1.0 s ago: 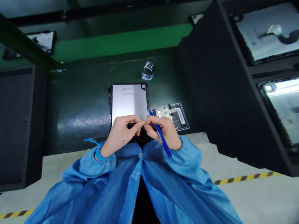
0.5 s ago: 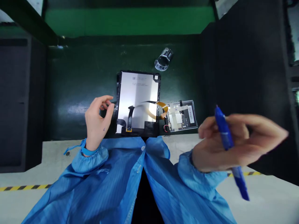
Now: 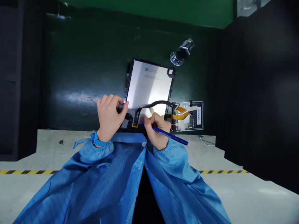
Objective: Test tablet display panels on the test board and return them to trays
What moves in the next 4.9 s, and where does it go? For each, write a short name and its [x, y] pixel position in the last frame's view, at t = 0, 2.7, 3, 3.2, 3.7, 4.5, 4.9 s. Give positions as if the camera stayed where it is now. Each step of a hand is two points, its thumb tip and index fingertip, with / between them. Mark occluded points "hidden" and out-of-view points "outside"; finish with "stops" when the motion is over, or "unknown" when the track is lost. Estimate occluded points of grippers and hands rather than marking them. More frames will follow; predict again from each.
blue marker pen: [166, 134] [216, 134] [208, 143] [184, 134] [263, 141] hidden outside
tablet display panel: [149, 96] hidden hidden [137, 109] [152, 112] [160, 113] [162, 115]
right hand: [146, 117]/[153, 129] [205, 116]/[211, 110] [189, 124]/[197, 113] [173, 117]/[186, 104] [249, 108]/[250, 93] unknown

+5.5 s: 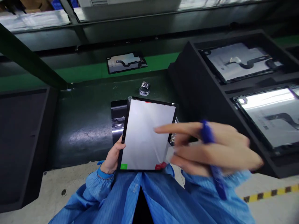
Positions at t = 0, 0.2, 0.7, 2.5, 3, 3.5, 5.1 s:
blue marker pen: [214, 159] [198, 107] [173, 101] [175, 92] [150, 138] [181, 131] [168, 117]
tablet display panel: [148, 135] [152, 137] [144, 139] hidden [137, 125] [130, 126] [126, 150]
left hand: [126, 143]/[130, 135] [132, 144]/[135, 135] [123, 133]/[125, 131] unknown
right hand: [169, 152]/[170, 154] [168, 90]/[173, 99] [156, 100]/[153, 76] [167, 79]/[157, 80] [135, 138]/[131, 129] [172, 120]/[167, 118] [156, 109]/[156, 95]

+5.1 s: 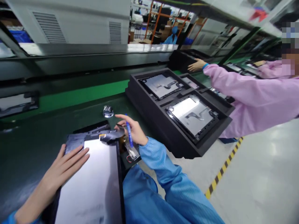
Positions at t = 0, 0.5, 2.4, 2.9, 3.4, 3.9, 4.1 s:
blue marker pen: [129, 134] [136, 138] [137, 141] stops
tablet display panel: [90, 184] [94, 162] hidden [34, 102] stops
tablet display panel: [89, 128] [89, 128] [89, 128] [99, 152] [93, 152] [88, 152] [88, 152]
left hand: [76, 164]/[88, 155] [66, 158]/[84, 142] unknown
right hand: [118, 129]/[116, 117] [120, 136]/[128, 133] [125, 135]/[132, 136] stops

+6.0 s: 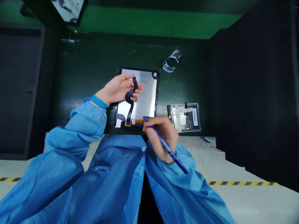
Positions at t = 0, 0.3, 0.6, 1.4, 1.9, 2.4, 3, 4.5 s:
blue marker pen: [166, 146] [158, 129] [162, 131] [164, 126] [171, 126] [181, 123] [178, 124] [171, 127]
orange flex cable: [142, 121] [149, 118] [142, 124] [140, 117] [148, 117] [158, 110] [160, 112] [160, 116]
left hand: [136, 75]/[138, 89] [136, 85]/[137, 88] [137, 85]/[135, 88] [137, 87]/[137, 89] [139, 84]/[134, 90] [149, 103]/[143, 110] [146, 109]/[142, 116] [146, 112]/[147, 118]
right hand: [147, 125]/[147, 126] [132, 111]/[141, 117] [136, 111]/[145, 119] [145, 113]/[151, 118] [152, 117]/[162, 119] [161, 106]/[174, 111] [157, 107]/[173, 111] [154, 110]/[165, 118]

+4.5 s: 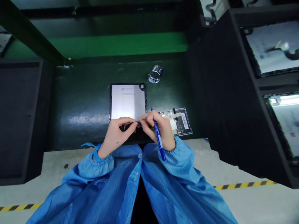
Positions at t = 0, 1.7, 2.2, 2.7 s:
blue marker pen: [158, 135] [166, 131] [203, 128] [219, 107]
tablet display panel: [128, 110] [109, 82] [102, 110] [111, 112]
orange flex cable: [147, 125] hidden [171, 120] [171, 120]
right hand: [141, 120]/[152, 127] [141, 130]/[135, 115] [176, 103]/[153, 84] [206, 84]/[199, 91]

